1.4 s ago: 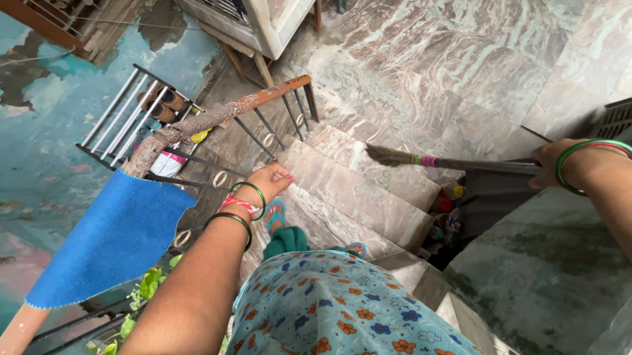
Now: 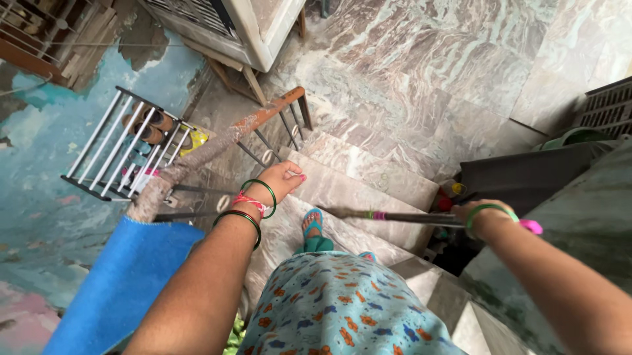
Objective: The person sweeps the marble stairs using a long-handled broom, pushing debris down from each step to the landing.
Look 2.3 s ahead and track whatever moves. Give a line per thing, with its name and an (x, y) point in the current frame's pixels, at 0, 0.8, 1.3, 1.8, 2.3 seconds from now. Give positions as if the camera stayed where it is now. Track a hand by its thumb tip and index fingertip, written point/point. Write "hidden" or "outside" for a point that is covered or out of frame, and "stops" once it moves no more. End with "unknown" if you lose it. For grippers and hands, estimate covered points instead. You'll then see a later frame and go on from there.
long-handled grass broom: (415, 218) (373, 193) (360, 196) (344, 181) (333, 178)
left hand: (303, 179)/(299, 175) (276, 160)/(273, 154) (270, 170)/(269, 165) (264, 174)/(264, 169) (262, 173)/(261, 169)
right hand: (471, 228)/(456, 213) (410, 195)/(403, 188) (400, 201)/(390, 195) (385, 210)/(381, 196) (357, 210)/(358, 196)

